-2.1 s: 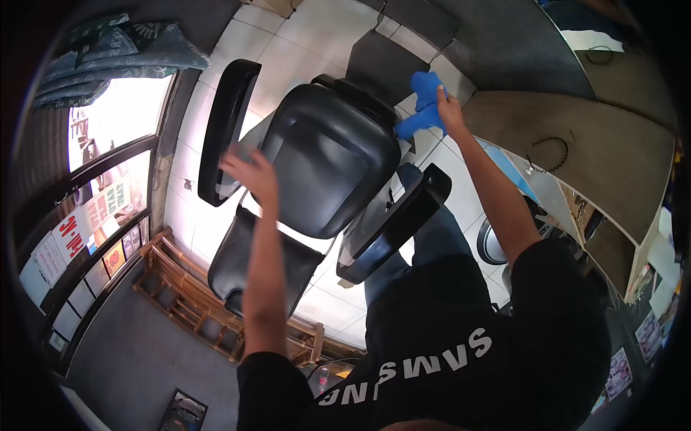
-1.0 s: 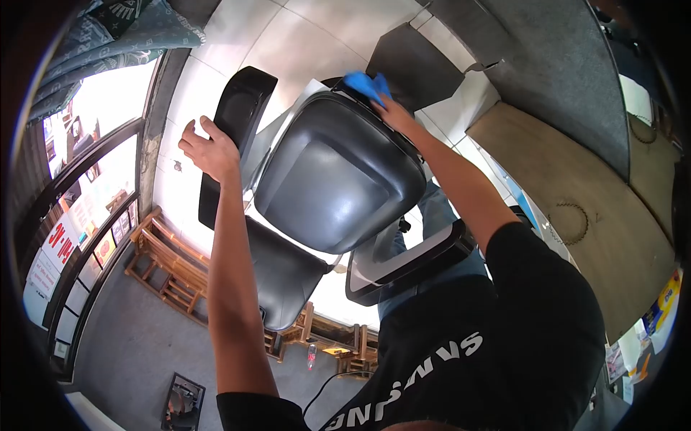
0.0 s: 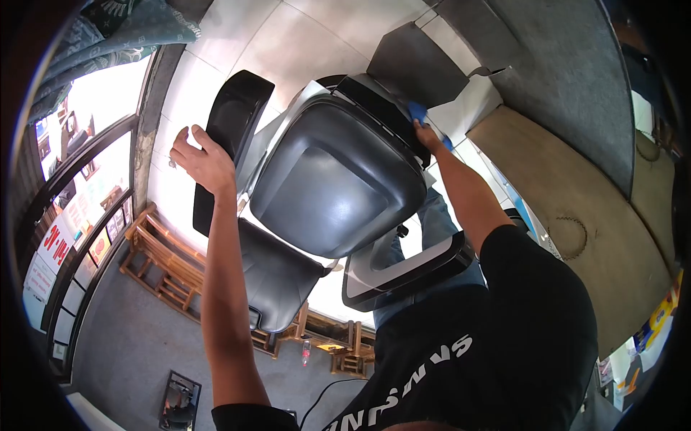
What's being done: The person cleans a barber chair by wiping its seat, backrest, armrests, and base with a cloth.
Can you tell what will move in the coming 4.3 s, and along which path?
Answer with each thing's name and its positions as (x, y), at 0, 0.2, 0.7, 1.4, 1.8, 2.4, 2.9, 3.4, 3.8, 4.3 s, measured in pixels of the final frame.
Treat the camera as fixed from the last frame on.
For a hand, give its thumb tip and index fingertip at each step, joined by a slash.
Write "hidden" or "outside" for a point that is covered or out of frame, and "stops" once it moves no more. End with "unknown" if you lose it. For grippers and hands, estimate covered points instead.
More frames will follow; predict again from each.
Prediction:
blue cleaning cloth: (419, 114) (403, 97) (394, 84) (405, 84) (367, 90) (323, 82) (378, 89) (464, 183) (436, 202) (392, 107)
right hand: (410, 114)/(413, 117) (396, 103)/(401, 108) (386, 88)/(390, 93) (372, 71)/(379, 80) (374, 109)/(373, 99) (310, 92)/(315, 86) (373, 101)/(379, 98) (467, 177)/(463, 190) (441, 202)/(446, 204) (384, 121)/(387, 115)

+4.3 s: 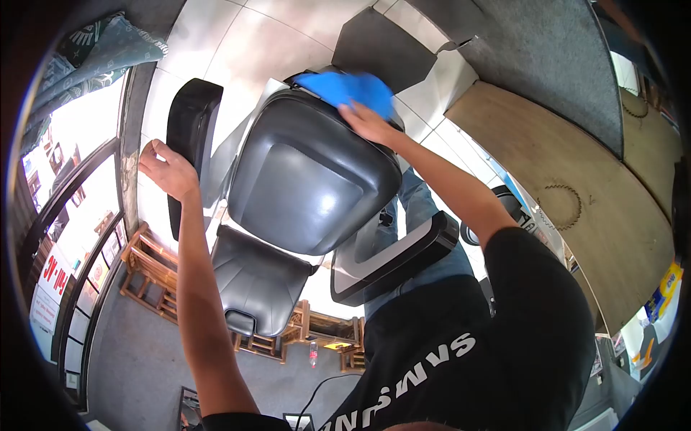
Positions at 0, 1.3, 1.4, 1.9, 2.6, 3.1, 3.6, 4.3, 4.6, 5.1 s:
blue cleaning cloth: (351, 92) (370, 96) (376, 100) (375, 97) (400, 121) (416, 141) (410, 164) (433, 227) (419, 211) (391, 266)
left hand: (158, 141)/(154, 144) (155, 142)/(152, 144) (155, 142)/(152, 146) (155, 143)/(153, 147) (154, 143)/(153, 146) (155, 143)/(151, 146) (155, 143)/(147, 147) (318, 244)/(289, 231) (347, 286)/(334, 278) (351, 282)/(341, 274)
right hand: (342, 106)/(348, 101) (375, 79)/(379, 86) (371, 86)/(387, 92) (371, 91)/(378, 85) (401, 119)/(396, 117) (421, 132)/(417, 133) (401, 151)/(390, 148) (450, 244)/(449, 228) (448, 212)/(430, 206) (403, 243)/(390, 235)

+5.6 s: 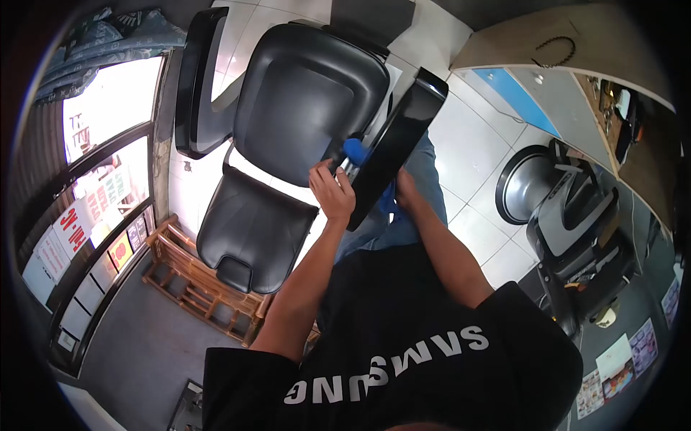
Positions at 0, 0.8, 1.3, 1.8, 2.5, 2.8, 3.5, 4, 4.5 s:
blue cleaning cloth: (357, 154) (370, 134) (380, 121) (451, 121) (375, 180) (406, 196) (347, 248) (373, 310) (404, 266)
left hand: (339, 164)/(330, 158) (339, 169)/(329, 161) (341, 169)/(331, 161) (341, 169)/(331, 162) (331, 175)/(322, 166) (313, 190)/(304, 183) (339, 253)/(355, 235) (390, 339)/(384, 317) (247, 301)/(245, 298)
right hand: (397, 156)/(381, 159) (388, 128)/(380, 128) (385, 115)/(377, 115) (467, 115)/(458, 103) (361, 198)/(350, 190) (419, 179)/(411, 175) (352, 251)/(357, 246) (390, 293)/(368, 292) (412, 268)/(411, 248)

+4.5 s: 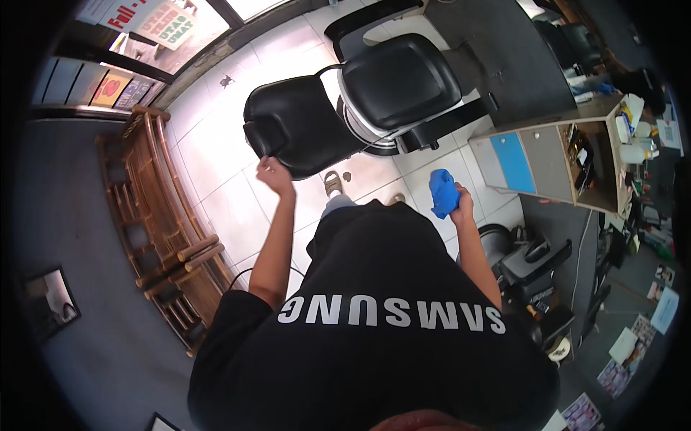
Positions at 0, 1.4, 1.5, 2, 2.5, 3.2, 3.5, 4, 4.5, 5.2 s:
blue cleaning cloth: (444, 193) (426, 193) (426, 194) (422, 196) (412, 143) (314, 46) (362, 86) (388, 189) (346, 151) (272, 168)
black reclining barber chair: (375, 97) (370, 91) (374, 84) (381, 81) (382, 78) (390, 79) (380, 78) stops
left hand: (271, 157)/(265, 157) (277, 108)/(300, 110) (291, 94)/(316, 95) (316, 86)/(329, 85) (322, 91)/(329, 85) (298, 84)/(326, 84) (313, 87)/(327, 87) (311, 52)/(309, 14) (302, 52)/(336, 32) (299, 45)/(336, 33)
right hand: (457, 187)/(452, 181) (442, 188)/(437, 189) (442, 189)/(437, 189) (437, 190)/(433, 191) (431, 142)/(437, 133) (319, 79)/(304, 56) (370, 125)/(357, 102) (400, 179)/(394, 181) (377, 146)/(376, 141) (281, 176)/(280, 180)

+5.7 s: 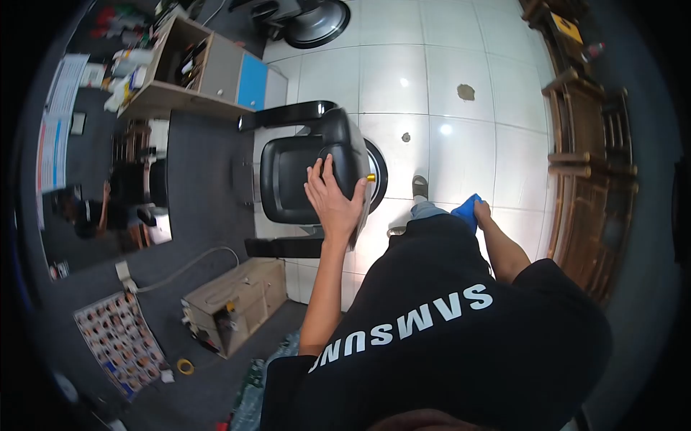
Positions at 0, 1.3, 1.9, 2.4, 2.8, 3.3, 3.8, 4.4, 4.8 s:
blue cleaning cloth: (465, 212) (372, 176) (360, 132) (368, 207) (364, 133) (374, 195) (344, 118) (370, 200) (369, 217)
left hand: (361, 181)/(329, 159) (367, 120)/(357, 108) (361, 126)/(336, 107) (357, 127)/(335, 107) (359, 124)/(335, 105) (356, 122)/(328, 104) (360, 117)/(328, 104) (357, 119)/(325, 104) (362, 117)/(331, 102)
right hand: (476, 199)/(475, 202) (371, 168)/(370, 172) (357, 149)/(354, 144) (368, 216)/(367, 212) (359, 143)/(357, 142) (362, 193)/(365, 192) (345, 138)/(342, 133) (366, 200)/(366, 204) (366, 210)/(353, 211)

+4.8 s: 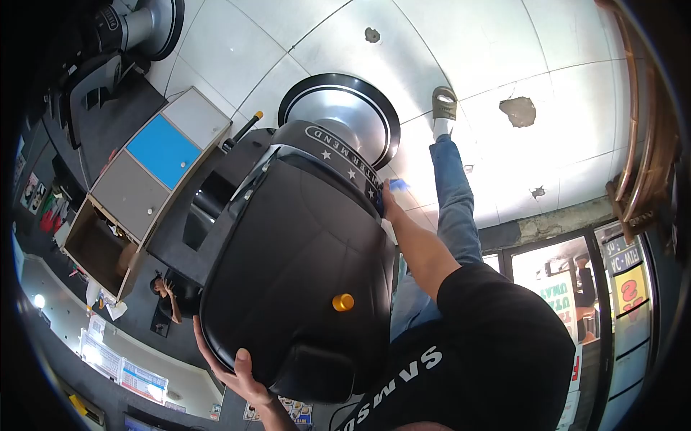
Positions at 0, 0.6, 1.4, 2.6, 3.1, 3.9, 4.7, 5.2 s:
blue cleaning cloth: (395, 186) (248, 138) (278, 130) (384, 196) (341, 158) (384, 198) (389, 250) (393, 231)
left hand: (241, 351)/(195, 318) (247, 356)/(200, 322) (227, 349)/(188, 313) (221, 347)/(186, 312) (224, 351)/(185, 316) (199, 338)/(204, 319) (188, 335)/(199, 322) (185, 334)/(197, 323)
right hand: (386, 183)/(372, 189) (263, 139)/(267, 137) (284, 151)/(282, 150) (392, 222)/(399, 216) (327, 177)/(333, 171) (385, 191)/(379, 188) (391, 256)/(388, 256) (401, 229)/(395, 229)

